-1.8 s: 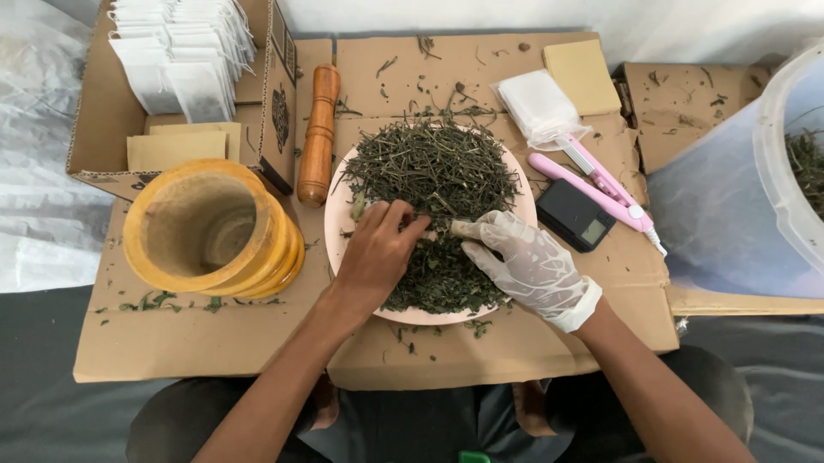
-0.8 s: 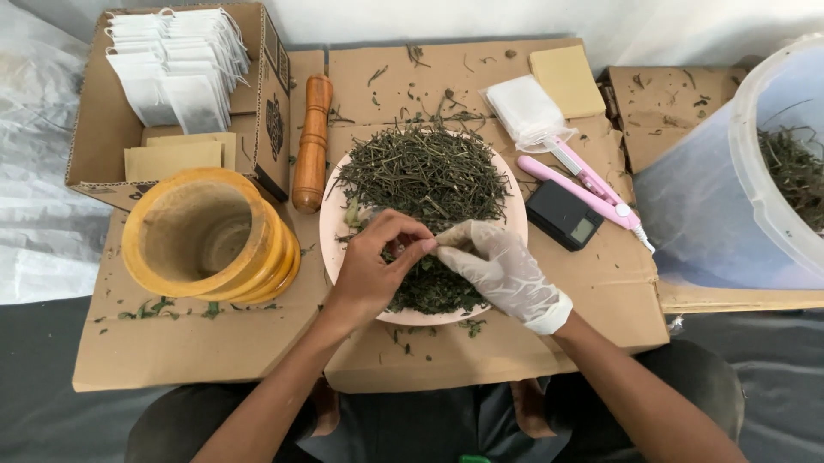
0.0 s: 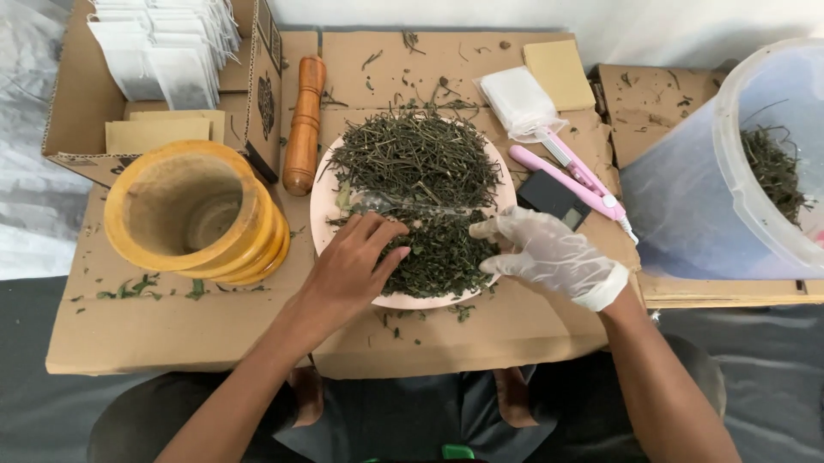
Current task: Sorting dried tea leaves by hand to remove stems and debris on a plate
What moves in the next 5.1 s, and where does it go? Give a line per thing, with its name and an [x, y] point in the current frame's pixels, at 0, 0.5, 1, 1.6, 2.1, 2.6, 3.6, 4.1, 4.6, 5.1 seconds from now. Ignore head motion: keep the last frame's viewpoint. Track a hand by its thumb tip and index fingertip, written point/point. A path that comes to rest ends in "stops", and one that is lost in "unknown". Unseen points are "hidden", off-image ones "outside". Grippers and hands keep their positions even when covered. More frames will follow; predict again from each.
left hand: [403, 244]/[405, 232] [411, 260]/[413, 244] [403, 245]/[406, 243] [417, 250]/[415, 251] [400, 231]/[405, 229] [398, 229]/[407, 222] [403, 237]/[415, 226] [388, 252]/[392, 234] [417, 275]/[417, 266] [412, 263]/[409, 266]
right hand: [487, 271]/[476, 233] [474, 240]/[462, 223] [461, 245]/[458, 224] [459, 230]/[463, 210] [447, 235]/[445, 215] [454, 230]/[449, 216] [467, 243]/[451, 223] [476, 239]/[461, 216] [456, 268]/[444, 257] [444, 277]/[437, 268]

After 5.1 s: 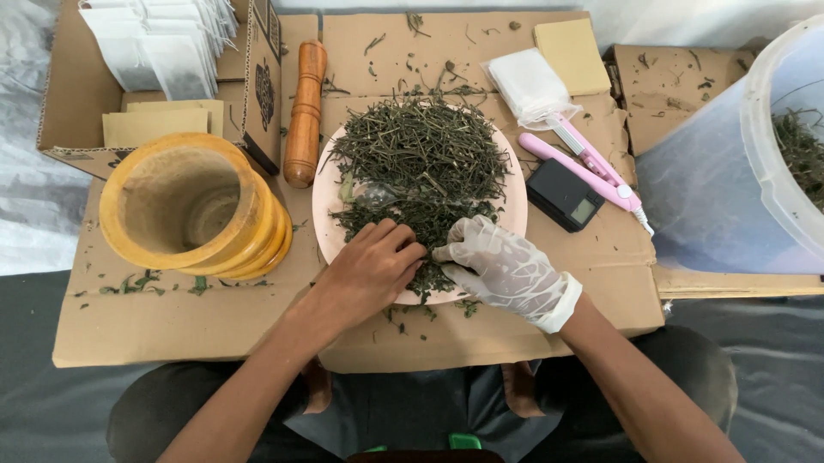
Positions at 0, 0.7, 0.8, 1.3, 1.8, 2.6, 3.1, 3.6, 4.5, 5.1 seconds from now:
left hand: [414, 256]/[412, 259] [423, 264]/[411, 266] [415, 259]/[403, 261] [412, 232]/[408, 220] [400, 225]/[396, 223] [397, 248]/[393, 238] [395, 249]/[398, 240] [388, 246]/[387, 248] [407, 255]/[404, 254] [393, 242]/[383, 243]
right hand: [447, 271]/[440, 261] [444, 268]/[444, 260] [456, 260]/[449, 253] [477, 221]/[471, 206] [461, 147]/[451, 136] [453, 260]/[442, 232] [455, 244]/[442, 229] [437, 268]/[432, 262] [434, 264]/[420, 250] [468, 182]/[466, 172]

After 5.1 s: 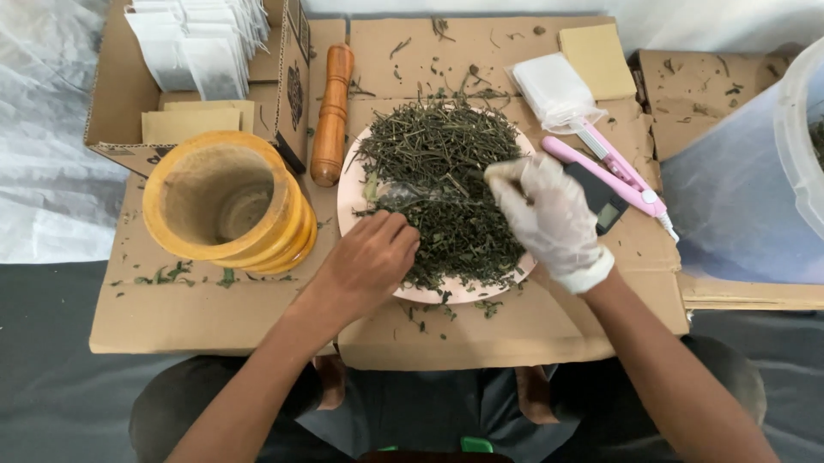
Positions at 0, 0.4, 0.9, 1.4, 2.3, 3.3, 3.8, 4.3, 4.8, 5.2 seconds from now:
left hand: [416, 243]/[405, 242] [376, 229]/[395, 208] [365, 239]/[387, 241] [392, 229]/[395, 236] [382, 217]/[389, 224] [360, 211]/[362, 212] [365, 212]/[369, 215] [398, 234]/[418, 235] [415, 221]/[414, 229] [435, 230]/[439, 234]
right hand: [491, 186]/[489, 176] [438, 210]/[443, 196] [431, 257]/[423, 248] [436, 249]/[427, 238] [498, 145]/[489, 140] [466, 219]/[467, 210] [449, 258]/[438, 236] [424, 258]/[425, 212] [449, 248]/[443, 215] [448, 243]/[443, 228]

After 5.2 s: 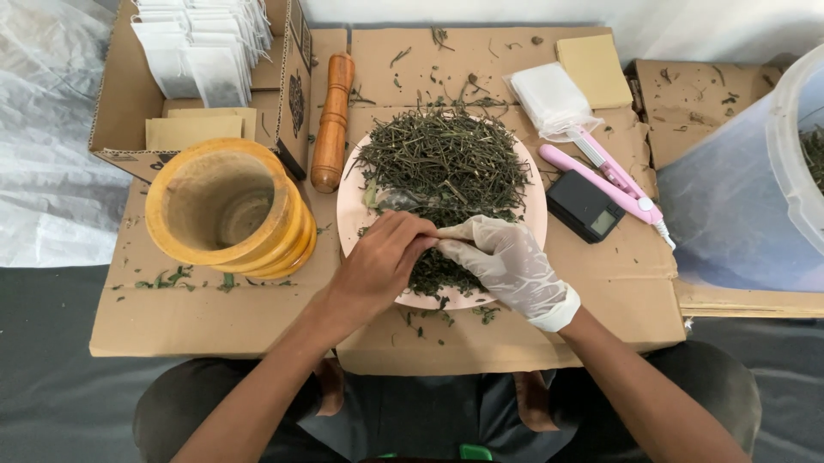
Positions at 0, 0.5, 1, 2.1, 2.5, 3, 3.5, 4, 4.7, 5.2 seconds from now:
thin dried tea stem: [436, 234] [451, 218] hidden hidden hidden hidden hidden hidden hidden hidden
left hand: [430, 234]/[435, 238] [409, 223]/[410, 222] [384, 218]/[378, 220] [405, 221]/[399, 226] [397, 212]/[385, 214] [385, 219]/[374, 224] [410, 219]/[404, 224] [429, 226]/[424, 229] [439, 235]/[434, 230] [393, 198]/[394, 196]
right hand: [444, 247]/[439, 233] [461, 224]/[456, 213] [443, 128]/[445, 112] [432, 237]/[427, 215] [443, 229]/[436, 219] [463, 228]/[463, 213] [446, 227]/[441, 212] [450, 238]/[444, 224] [446, 250]/[442, 233] [466, 127]/[473, 91]

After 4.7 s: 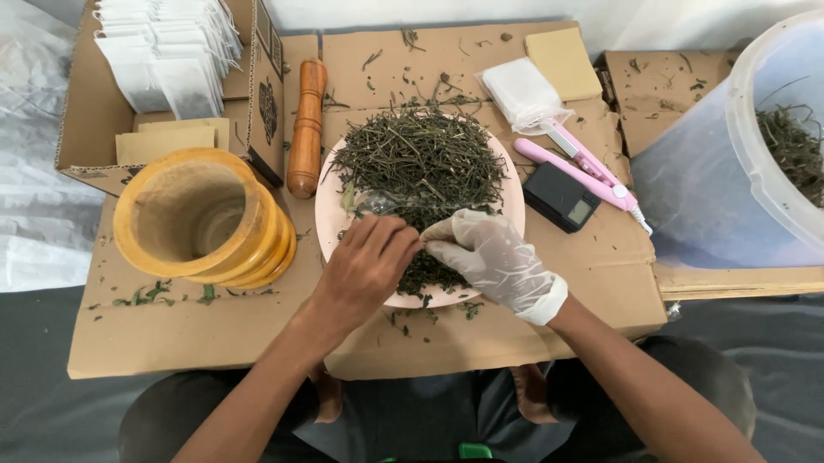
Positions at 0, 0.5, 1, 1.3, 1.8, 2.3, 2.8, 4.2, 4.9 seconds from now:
thin dried tea stem: hidden hidden hidden hidden [420, 233] [436, 193] hidden hidden hidden
left hand: [421, 238]/[415, 233] [373, 203]/[374, 201] [376, 219]/[378, 226] [391, 219]/[385, 225] [412, 227]/[406, 228] [373, 217]/[371, 223] [383, 220]/[390, 227] [405, 232]/[410, 229] [410, 229]/[417, 219]
right hand: [428, 252]/[423, 236] [442, 128]/[447, 92] [451, 228]/[442, 213] [446, 233]/[436, 221] [432, 241]/[429, 228] [448, 218]/[449, 208] [442, 149]/[449, 127] [439, 243]/[443, 235] [426, 239]/[424, 227]

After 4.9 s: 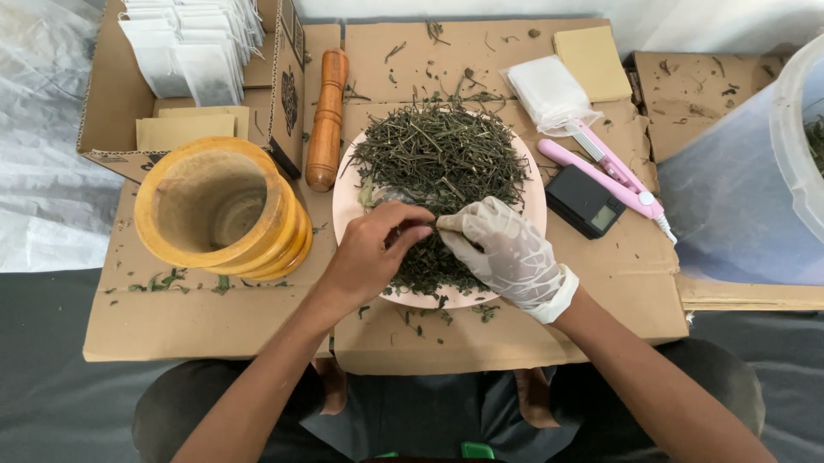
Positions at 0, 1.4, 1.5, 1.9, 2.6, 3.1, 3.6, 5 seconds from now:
left hand: [425, 228]/[433, 218] [389, 220]/[395, 218] [398, 228]/[402, 227] [409, 260]/[411, 264] [409, 238]/[411, 243] [411, 233]/[412, 236] [413, 242]/[409, 244] [450, 251]/[452, 235]
right hand: [441, 238]/[440, 227] [448, 253]/[443, 229] [453, 258]/[445, 232] [457, 249]/[450, 236] [463, 236]/[449, 222] [464, 233]/[451, 219] [466, 224]/[461, 213] [462, 251]/[448, 224]

